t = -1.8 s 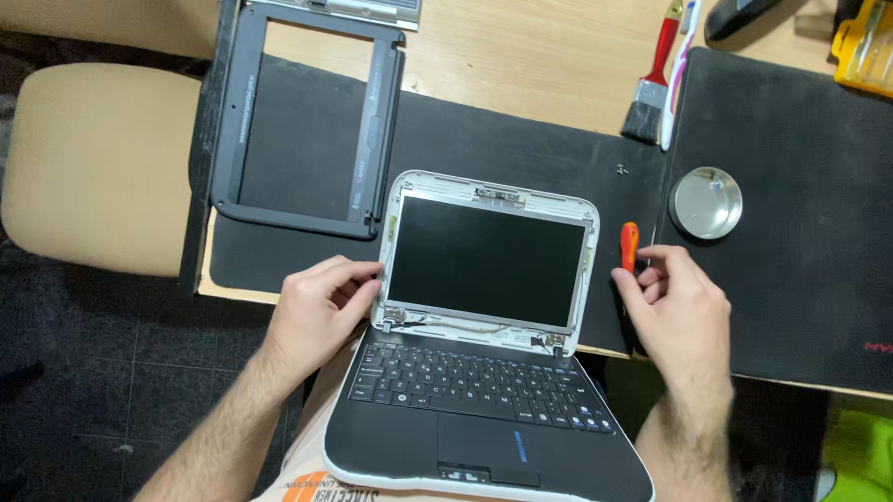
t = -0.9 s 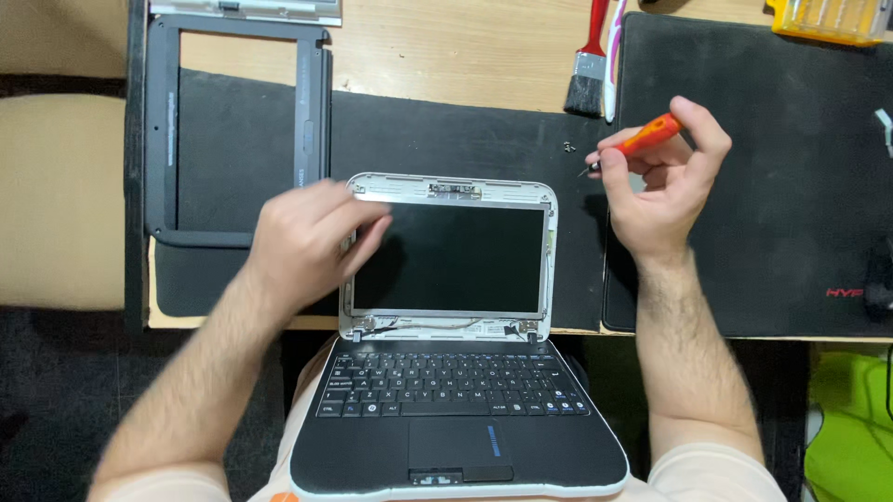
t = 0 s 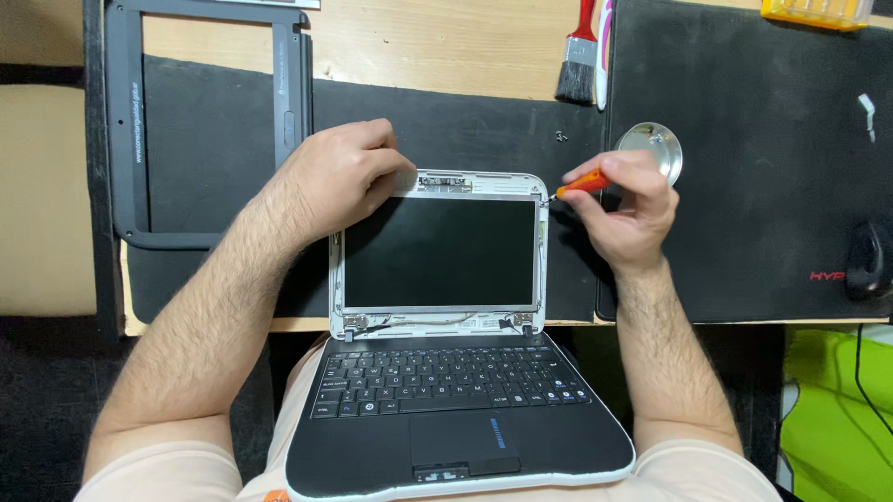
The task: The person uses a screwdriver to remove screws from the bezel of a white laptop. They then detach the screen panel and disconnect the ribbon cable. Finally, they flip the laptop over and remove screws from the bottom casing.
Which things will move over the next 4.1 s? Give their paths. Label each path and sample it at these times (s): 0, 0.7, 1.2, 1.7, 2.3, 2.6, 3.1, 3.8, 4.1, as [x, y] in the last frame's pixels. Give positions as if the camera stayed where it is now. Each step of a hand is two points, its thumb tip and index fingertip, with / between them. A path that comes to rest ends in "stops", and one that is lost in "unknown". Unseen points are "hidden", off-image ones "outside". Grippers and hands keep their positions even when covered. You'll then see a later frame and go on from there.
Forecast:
orange and red screwdriver: [582, 185] [577, 194] [584, 187] [579, 185] [581, 175] [575, 174] [623, 114] [609, 97] [629, 89]
right hand: [562, 184]/[604, 160] [591, 199]/[594, 164] [592, 207]/[581, 173] [588, 195]/[561, 183] [576, 217]/[559, 163] [577, 185]/[545, 142] [653, 91]/[632, 95] [583, 111]/[588, 102] [593, 102]/[601, 94]

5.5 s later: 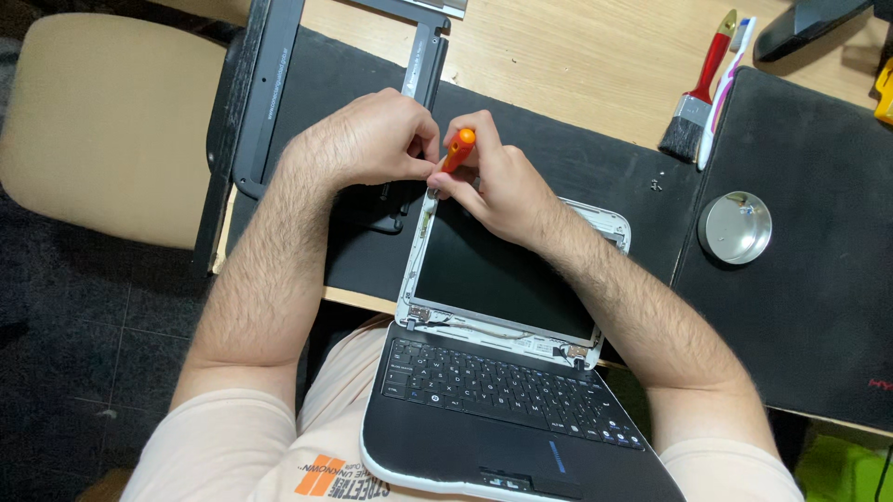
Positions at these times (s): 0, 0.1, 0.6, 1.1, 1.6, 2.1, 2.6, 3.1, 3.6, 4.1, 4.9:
orange and red screwdriver: [455, 153] [454, 156] [449, 173] [450, 165] [451, 164] [452, 160] [456, 162] [450, 156] [514, 138] [740, 155] [733, 144]
left hand: [433, 176]/[418, 175] [432, 174]/[414, 174] [432, 176]/[421, 169] [434, 176]/[419, 172] [432, 175]/[424, 170] [431, 176]/[427, 172] [435, 178]/[432, 172] [437, 170]/[423, 169] [435, 178]/[439, 170] [446, 171]/[443, 168] [461, 162]/[464, 161]
right hand: [431, 181]/[450, 146] [433, 182]/[450, 147] [436, 183]/[431, 154] [435, 185]/[441, 140] [447, 156]/[435, 147] [459, 145]/[428, 120] [448, 158]/[442, 142] [470, 131]/[436, 120] [560, 93]/[521, 92] [698, 163]/[714, 152] [701, 151]/[711, 148]

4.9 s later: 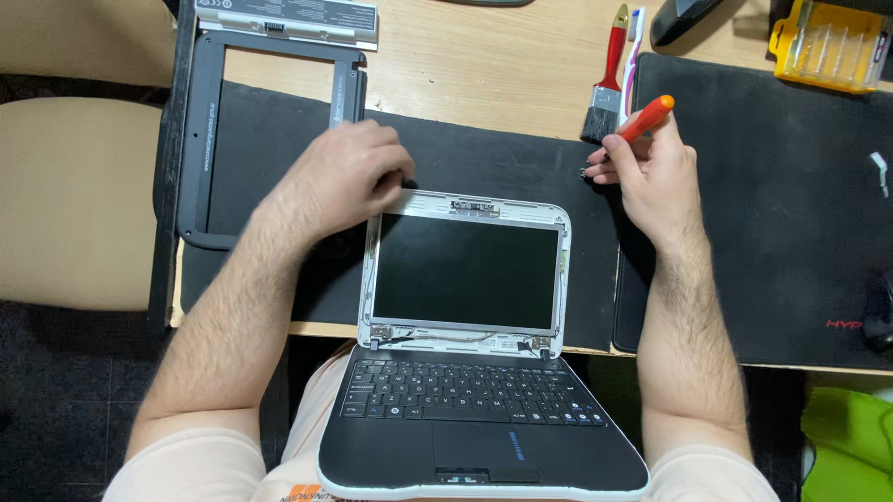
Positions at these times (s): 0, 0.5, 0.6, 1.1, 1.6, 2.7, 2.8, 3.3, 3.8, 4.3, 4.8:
orange and red screwdriver: [636, 125] [601, 244] [588, 304] [612, 331] [607, 329] [598, 338] [594, 334] [597, 332] [600, 333] [609, 323] [605, 327]
left hand: [396, 182]/[399, 180] [413, 200]/[415, 202] [416, 202]/[422, 203] [412, 196]/[423, 198] [416, 197]/[425, 198] [412, 198]/[419, 197] [412, 199]/[419, 197] [414, 198]/[421, 197] [413, 204]/[419, 199] [413, 197]/[422, 198] [411, 194]/[422, 199]
right hand: [610, 137]/[620, 132] [565, 248]/[565, 248] [563, 310]/[570, 297] [582, 328]/[603, 320] [576, 327]/[599, 319] [608, 355]/[616, 329] [628, 338]/[607, 331] [636, 334]/[597, 308] [620, 330]/[606, 307] [639, 319]/[609, 306] [628, 328]/[601, 315]

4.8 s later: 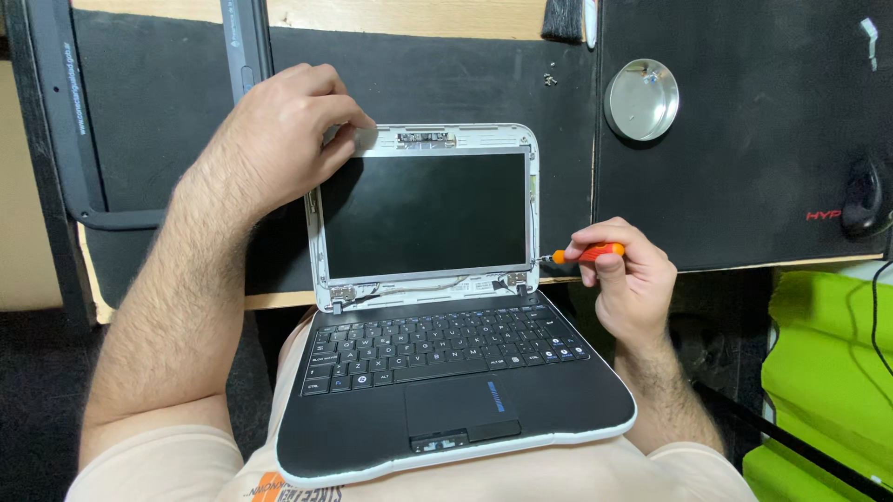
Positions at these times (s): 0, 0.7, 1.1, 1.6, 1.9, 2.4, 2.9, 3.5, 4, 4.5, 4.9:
orange and red screwdriver: [582, 254] [576, 262] [575, 247] [588, 242] [577, 245] [586, 255] [575, 257] [572, 270] [571, 251] [581, 251] [578, 247]
right hand: [606, 253]/[577, 241] [590, 275]/[565, 251] [592, 255]/[572, 207] [585, 247]/[568, 228] [571, 252]/[559, 232] [576, 265]/[567, 243] [564, 269]/[555, 247] [545, 279]/[554, 264] [572, 253]/[557, 237] stops

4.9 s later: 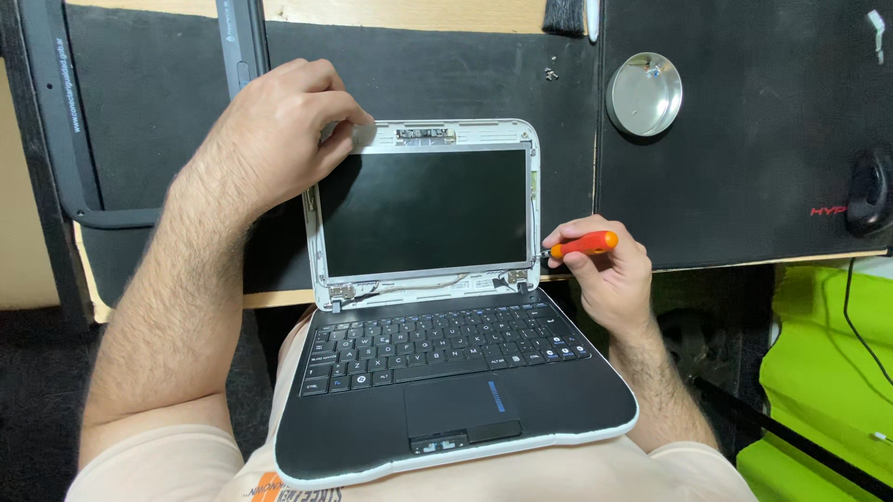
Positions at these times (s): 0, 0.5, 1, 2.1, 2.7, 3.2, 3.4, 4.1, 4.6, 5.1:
orange and red screwdriver: [579, 245] [628, 105] outside [623, 17] [325, 258] [313, 259] [315, 263] hidden hidden [288, 281]
left hand: [345, 126]/[361, 128] [349, 128]/[358, 130] [353, 132]/[357, 133] [348, 129]/[358, 127] [334, 130]/[342, 135] [331, 122]/[345, 136] [333, 124]/[341, 135] [340, 124]/[341, 130] stops
right hand: [570, 256]/[565, 234] [595, 109]/[600, 107] [566, 17]/[585, 10] [580, 18]/[588, 15] [327, 277]/[301, 249] [311, 278]/[295, 255] [312, 283]/[292, 258] [290, 322]/[274, 310] [279, 327]/[270, 326] [286, 288]/[260, 293]

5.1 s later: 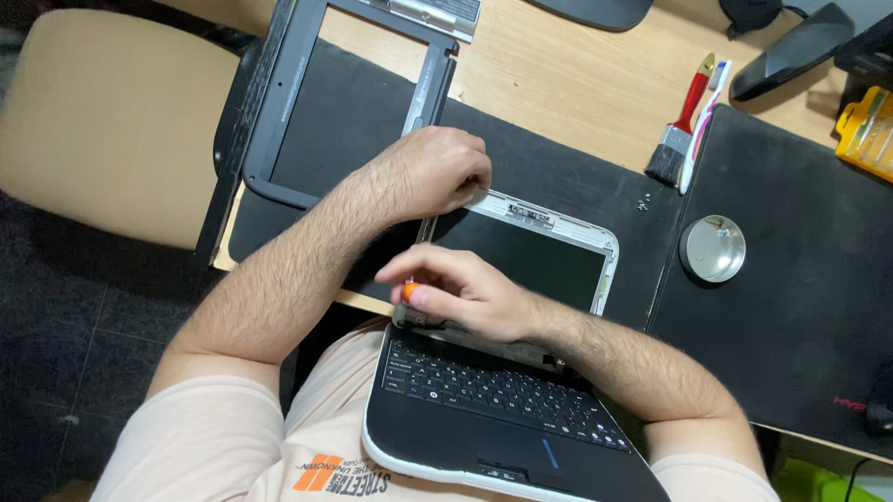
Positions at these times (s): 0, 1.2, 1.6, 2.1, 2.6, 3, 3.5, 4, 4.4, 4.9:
orange and red screwdriver: [410, 290] [411, 296] [415, 277] [580, 239] [699, 182] [702, 180] [695, 257] [635, 217] [616, 250] [600, 253]
left hand: [470, 185]/[471, 187] [463, 180]/[466, 195] [462, 181]/[465, 193] [464, 183]/[470, 199] [471, 185]/[483, 191] [470, 183]/[479, 196] [467, 187]/[483, 189] [433, 162]/[450, 180] [464, 212]/[459, 209] [473, 212]/[464, 205]
right hand: [409, 295]/[383, 291] [409, 309]/[399, 278] [424, 270]/[396, 275] [616, 229]/[589, 217] [667, 186]/[680, 184] [675, 182]/[689, 178] [663, 256]/[670, 246] [626, 227]/[623, 224] [588, 230]/[597, 241] [579, 258]/[582, 243]

